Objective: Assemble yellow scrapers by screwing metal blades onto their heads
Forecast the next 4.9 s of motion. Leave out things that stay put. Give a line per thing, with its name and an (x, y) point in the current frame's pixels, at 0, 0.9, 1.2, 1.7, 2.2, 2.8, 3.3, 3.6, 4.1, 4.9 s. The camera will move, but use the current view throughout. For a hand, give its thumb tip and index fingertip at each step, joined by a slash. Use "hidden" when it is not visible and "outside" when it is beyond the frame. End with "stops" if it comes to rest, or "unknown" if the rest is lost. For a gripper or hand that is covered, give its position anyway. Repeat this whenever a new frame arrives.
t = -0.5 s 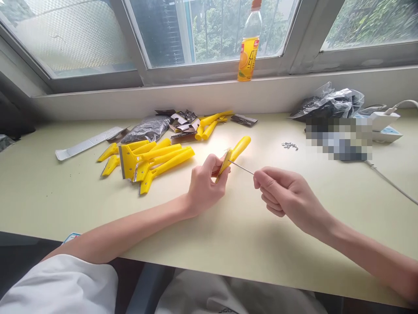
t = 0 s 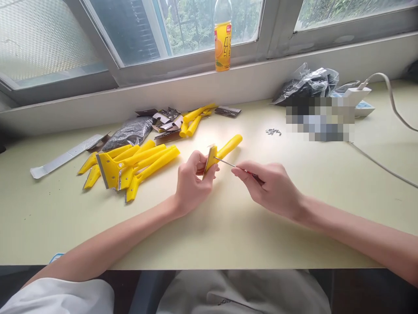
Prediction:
yellow scraper with metal blade: (220, 154) (222, 155) (225, 149) (216, 149) (240, 161) (244, 163) (242, 160) (246, 170) (254, 181) (247, 165)
small screwdriver: (240, 169) (239, 170) (241, 173) (259, 142) (313, 112) (276, 128) (273, 129) (271, 130) (271, 130) (244, 185)
left hand: (220, 167)/(208, 168) (219, 169)/(210, 174) (219, 170)/(208, 177) (214, 157)/(200, 159) (226, 168)/(225, 172) (224, 165)/(223, 163) (224, 168)/(222, 164) (224, 179)/(229, 176) (229, 195)/(226, 202) (228, 187)/(233, 186)
right hand: (239, 170)/(245, 182) (241, 167)/(245, 184) (241, 169)/(244, 181) (260, 144)/(253, 154) (301, 117)/(298, 115) (273, 132)/(272, 132) (270, 133)/(270, 135) (270, 134)/(270, 139) (265, 137)/(267, 139) (241, 188)/(238, 193)

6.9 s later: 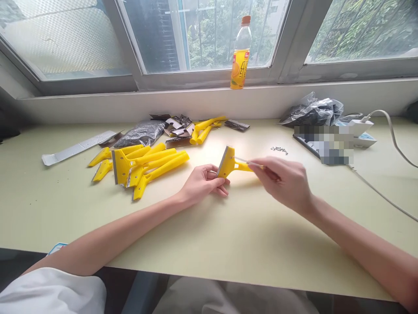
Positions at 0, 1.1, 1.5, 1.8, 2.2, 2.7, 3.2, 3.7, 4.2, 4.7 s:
yellow scraper with metal blade: (240, 166) (250, 171) (248, 169) stops
small screwdriver: (255, 165) (234, 185) (251, 181) (272, 179) (277, 199) (265, 203) (262, 204) (260, 208) (263, 210) (265, 203)
small metal screw: hidden (231, 183) (259, 208) (259, 208) hidden hidden hidden hidden hidden (254, 208)
left hand: (231, 180)/(225, 177) (236, 185)/(231, 184) (234, 183)/(228, 180) stops
right hand: (256, 167)/(251, 165) (236, 186)/(236, 188) (248, 182)/(258, 191) (266, 191)/(273, 196) (271, 204)/(258, 196) (261, 203)/(247, 200) (260, 204)/(251, 205) (262, 205)/(256, 206) (263, 210)/(262, 211) (259, 206)/(253, 206)

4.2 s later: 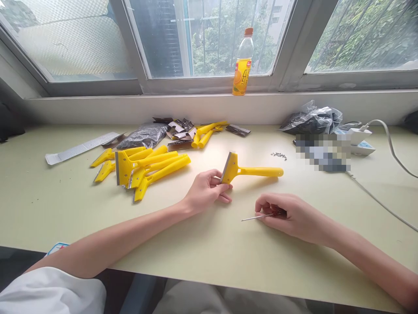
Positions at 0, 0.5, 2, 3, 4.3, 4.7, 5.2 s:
yellow scraper with metal blade: (247, 171) (247, 171) (246, 171) (239, 171) (234, 162) stops
small screwdriver: (264, 215) (265, 208) (267, 207) (235, 181) (247, 179) (240, 185) (239, 185)
small metal screw: hidden (255, 212) (253, 213) (223, 184) hidden hidden hidden
left hand: (234, 186)/(228, 184) (231, 186)/(228, 183) (235, 186)/(228, 184) (235, 187)/(231, 184) (224, 177)/(222, 175) stops
right hand: (263, 215)/(262, 216) (259, 212)/(254, 210) (258, 210)/(263, 213) (230, 181)/(230, 185) (249, 182)/(239, 176) (241, 188)/(230, 181) (240, 189)/(231, 181)

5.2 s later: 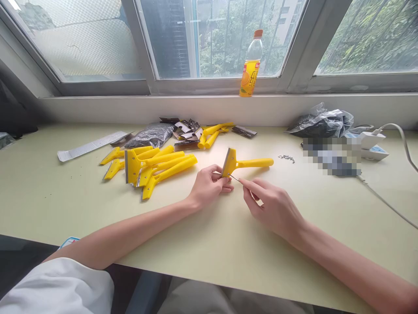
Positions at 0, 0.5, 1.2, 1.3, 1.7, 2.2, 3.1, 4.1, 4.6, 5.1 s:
yellow scraper with metal blade: (243, 164) (243, 162) (238, 159) stops
small screwdriver: (247, 187) (250, 181) (250, 177) (248, 177) (248, 178) (247, 178) stops
right hand: (248, 191)/(238, 183) (251, 183)/(249, 187) (254, 182)/(251, 186) (251, 182)/(252, 187) (251, 181)/(257, 189) (251, 181)/(264, 193) (249, 183)/(257, 188) (250, 185)/(261, 196) stops

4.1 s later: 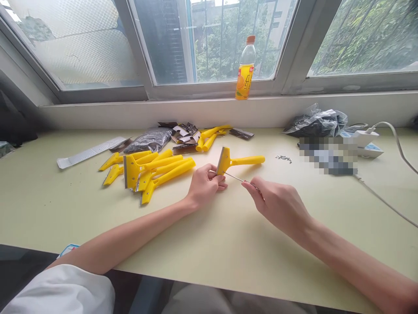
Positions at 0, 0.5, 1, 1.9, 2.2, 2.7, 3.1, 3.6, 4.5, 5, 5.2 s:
yellow scraper with metal blade: (236, 161) (236, 161) (234, 160) (231, 157) (231, 152) (232, 149) (235, 157) (234, 155) (238, 157) stops
right hand: (247, 187)/(258, 197) (246, 185)/(256, 194) (247, 185)/(257, 197) (244, 185)/(250, 195) (242, 184)/(246, 195) (247, 176)/(247, 188) (241, 185)/(243, 191) (241, 178)/(242, 189) (241, 180)/(243, 187) (241, 181)/(242, 194) (241, 179)/(239, 188)

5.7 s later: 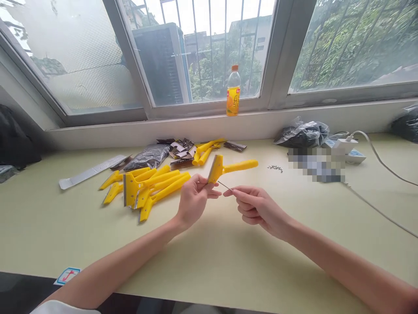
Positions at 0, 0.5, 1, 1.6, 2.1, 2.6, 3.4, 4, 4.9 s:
yellow scraper with metal blade: (228, 169) (180, 174) (160, 173) (173, 171) stops
small screwdriver: (233, 191) (233, 192) (231, 195) (231, 196) (242, 190) (238, 190) (285, 167) (271, 165) (267, 163)
yellow scraper handle without blade: hidden hidden hidden hidden hidden (193, 157) (268, 183) (272, 198) (270, 199)
cardboard blade wrapper: hidden hidden hidden hidden hidden hidden (219, 155) (220, 157) (205, 144)
left hand: (214, 181)/(208, 184) (165, 192)/(164, 188) (143, 189)/(142, 185) (136, 199)/(142, 185) (219, 155)/(207, 144) (213, 152)/(206, 147) (274, 186)/(275, 200) (223, 150)/(216, 147) unknown
right hand: (234, 190)/(227, 198) (233, 193)/(229, 201) (232, 196)/(229, 205) (232, 198)/(226, 204) (241, 191)/(237, 200) (239, 194)/(235, 202) (275, 163)/(271, 173) (260, 168)/(260, 178) (258, 170)/(259, 180)

